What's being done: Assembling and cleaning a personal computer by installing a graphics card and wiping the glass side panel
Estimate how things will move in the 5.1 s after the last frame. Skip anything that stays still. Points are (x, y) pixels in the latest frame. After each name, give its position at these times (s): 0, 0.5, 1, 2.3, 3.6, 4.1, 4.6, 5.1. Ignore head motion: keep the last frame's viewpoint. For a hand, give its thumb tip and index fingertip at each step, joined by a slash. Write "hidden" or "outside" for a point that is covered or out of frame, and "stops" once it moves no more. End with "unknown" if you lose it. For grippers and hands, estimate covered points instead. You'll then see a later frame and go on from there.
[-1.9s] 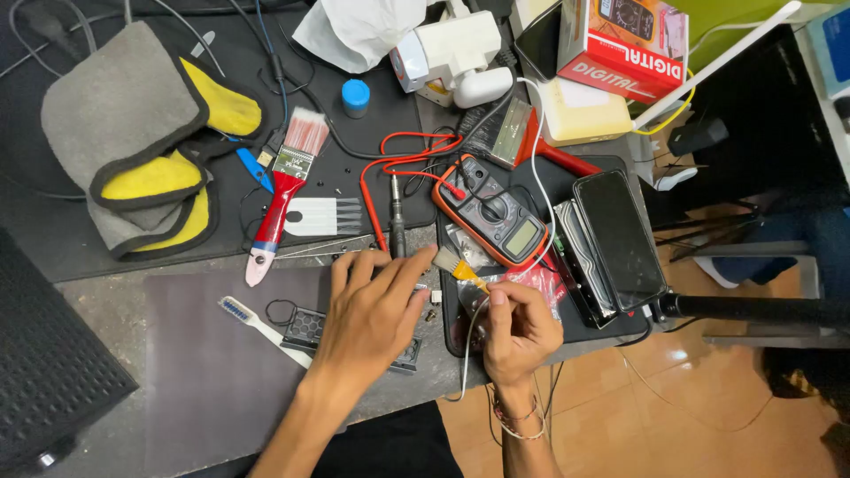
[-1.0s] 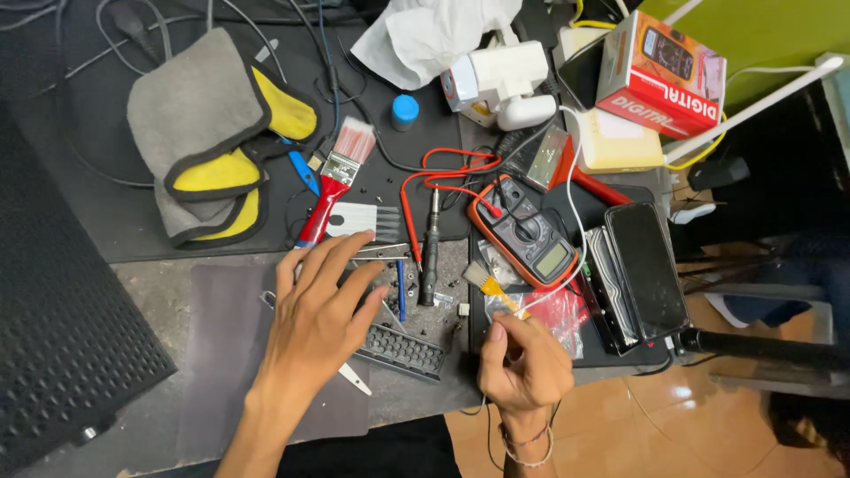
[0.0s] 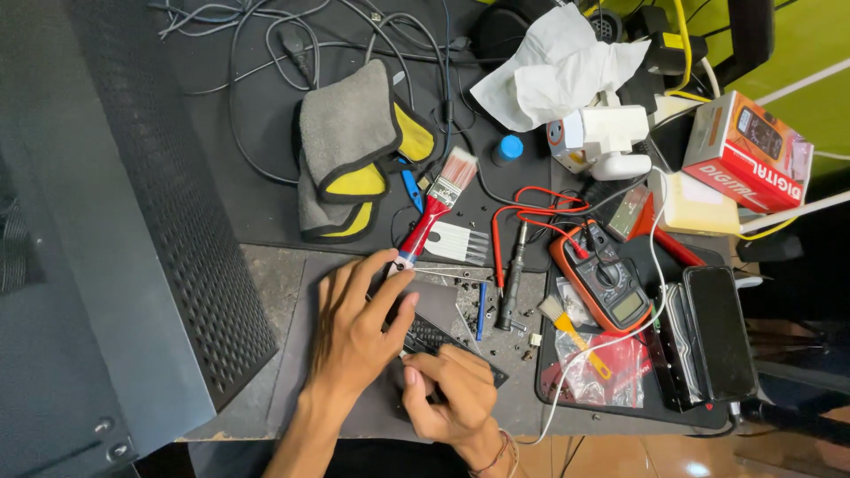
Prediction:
gray and yellow microfiber cloth: (356, 149) (356, 149) (356, 149) (212, 89) (349, 328) (266, 339) (327, 279) (338, 254)
black PC case: (100, 252) (100, 252) (100, 252) (100, 252) (100, 252) outside outside outside
left hand: (409, 293)/(412, 277) (401, 294)/(405, 283) (370, 273)/(383, 256) (301, 185)/(260, 150) outside outside outside (8, 326)/outside
right hand: (409, 364)/(408, 363) (419, 358)/(417, 360) (432, 356)/(427, 355) (431, 355)/(425, 357) (296, 329)/(305, 301) (205, 321)/(173, 191) (332, 254)/(335, 222) (304, 209)/(294, 170)

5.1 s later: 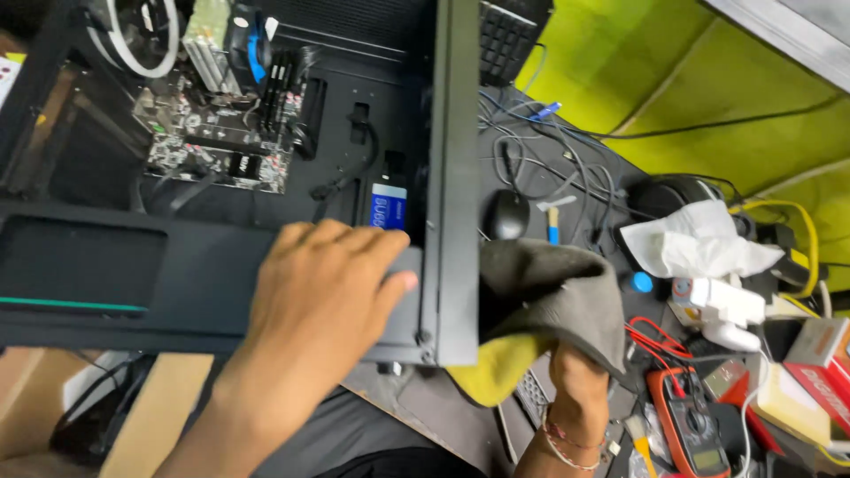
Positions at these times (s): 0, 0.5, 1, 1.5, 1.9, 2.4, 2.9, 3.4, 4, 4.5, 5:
gray and yellow microfiber cloth: (542, 312) (493, 284) (511, 313) (514, 318) (552, 289) stops
black PC case: (239, 173) (280, 196) (269, 159) (325, 164) stops
small square mesh dust filter: hidden hidden hidden hidden hidden (125, 59) (125, 59) (125, 59) (105, 54) outside (118, 86)
left hand: (412, 274)/(403, 244) (376, 299)/(394, 242) (496, 220)/(477, 166) (575, 94)/(550, 93) outside outside (103, 10)/outside (105, 21)/outside (86, 36)/(21, 7) outside outside
right hand: (515, 272)/(520, 246) (483, 278)/(471, 269) (573, 170)/(551, 163) (578, 149)/(582, 187) outside outside outside outside outside outside outside/(104, 31)

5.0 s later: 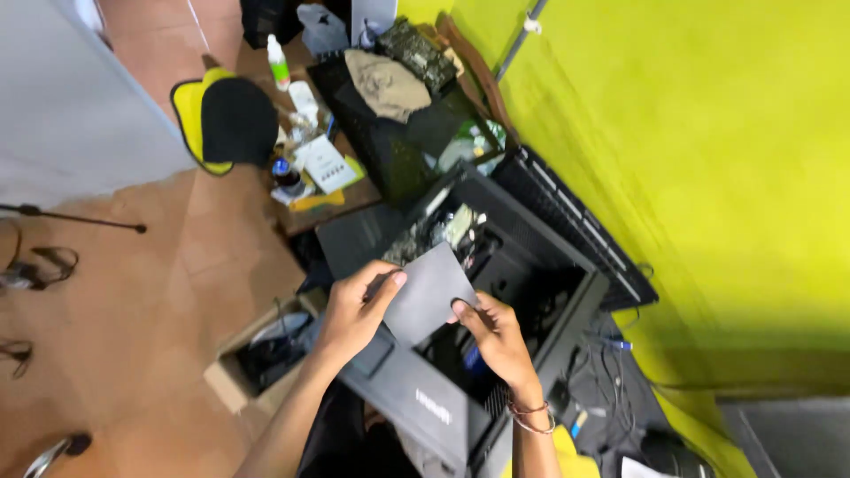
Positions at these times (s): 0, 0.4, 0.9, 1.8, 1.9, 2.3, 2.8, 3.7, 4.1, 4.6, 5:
small square mesh dust filter: (428, 293) (430, 413) (334, 443) outside outside outside outside (338, 415) (341, 382) (342, 364) (340, 358)
left hand: (399, 281)/(403, 277) (399, 400)/(370, 422) (308, 454)/(311, 453) outside outside outside outside (297, 461)/(308, 454) (313, 419)/(301, 392) (319, 407)/(306, 387) (313, 398)/(302, 379)
right hand: (459, 306)/(451, 315) (462, 436)/(458, 455) outside/(351, 474) outside outside outside outside (319, 463)/(321, 455) (332, 428)/(341, 420) (334, 412)/(334, 408) (336, 404)/(334, 402)

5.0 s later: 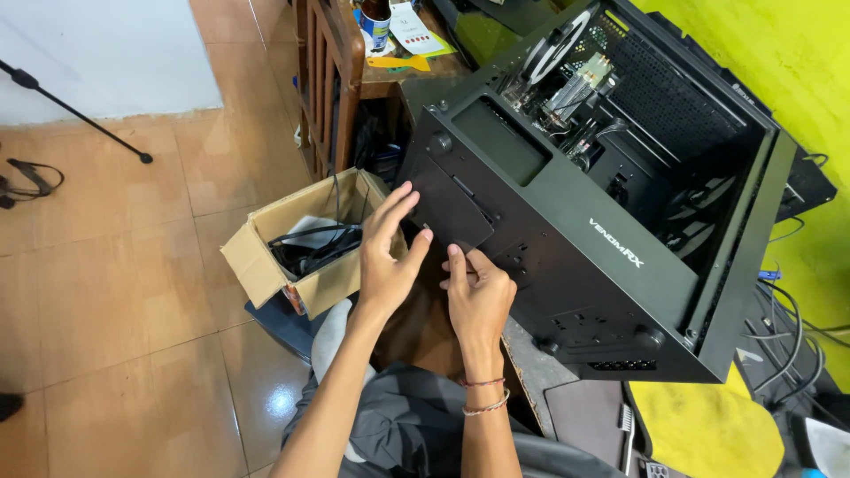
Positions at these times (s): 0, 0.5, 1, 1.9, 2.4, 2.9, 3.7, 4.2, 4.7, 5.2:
left hand: (426, 231)/(418, 191) (433, 203)/(403, 157) (430, 212)/(401, 163) (461, 215)/(394, 149) (457, 205)/(390, 157) (477, 235)/(450, 173) (483, 231)/(442, 171) (457, 224)/(446, 177) (449, 215)/(392, 152) (436, 206)/(404, 164)
right hand: (455, 249)/(447, 256) (458, 244)/(469, 244) (456, 243)/(470, 247) (452, 242)/(458, 255) (466, 247)/(487, 243) (460, 257)/(479, 246) (459, 267)/(476, 252) (455, 265)/(459, 247) (444, 267)/(468, 233) (441, 269)/(465, 234)

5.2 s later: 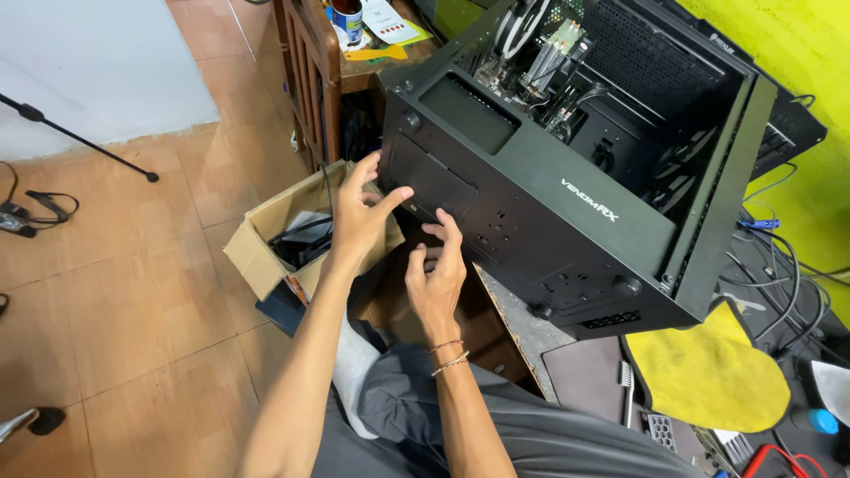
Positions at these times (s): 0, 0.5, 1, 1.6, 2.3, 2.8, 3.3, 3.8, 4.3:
left hand: (412, 187)/(379, 151) (421, 156)/(382, 120) (428, 149)/(402, 142) (425, 148)/(399, 140) (392, 147)/(396, 138) (419, 174)/(379, 130) (444, 248)/(401, 204) (415, 269)/(410, 233) (421, 341)/(418, 306)
right hand: (425, 248)/(443, 212) (425, 249)/(441, 212) (460, 202)/(477, 181) (456, 167)/(493, 152) (464, 212)/(496, 155) (460, 213)/(494, 153) (454, 244)/(492, 168) (385, 306)/(410, 267) (375, 320)/(404, 271)

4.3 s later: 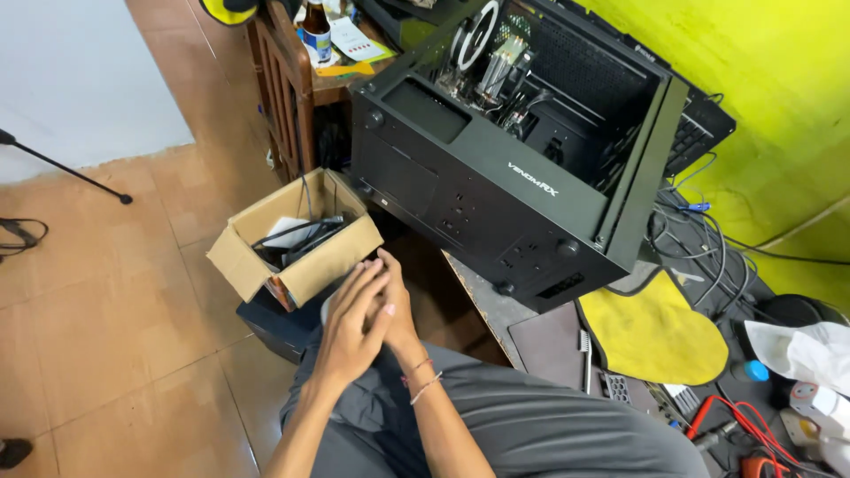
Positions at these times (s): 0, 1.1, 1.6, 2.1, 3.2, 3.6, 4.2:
right hand: (352, 297)/(377, 253) (382, 282)/(381, 239) (539, 133)/(527, 106) (523, 152)/(528, 155) outside outside outside

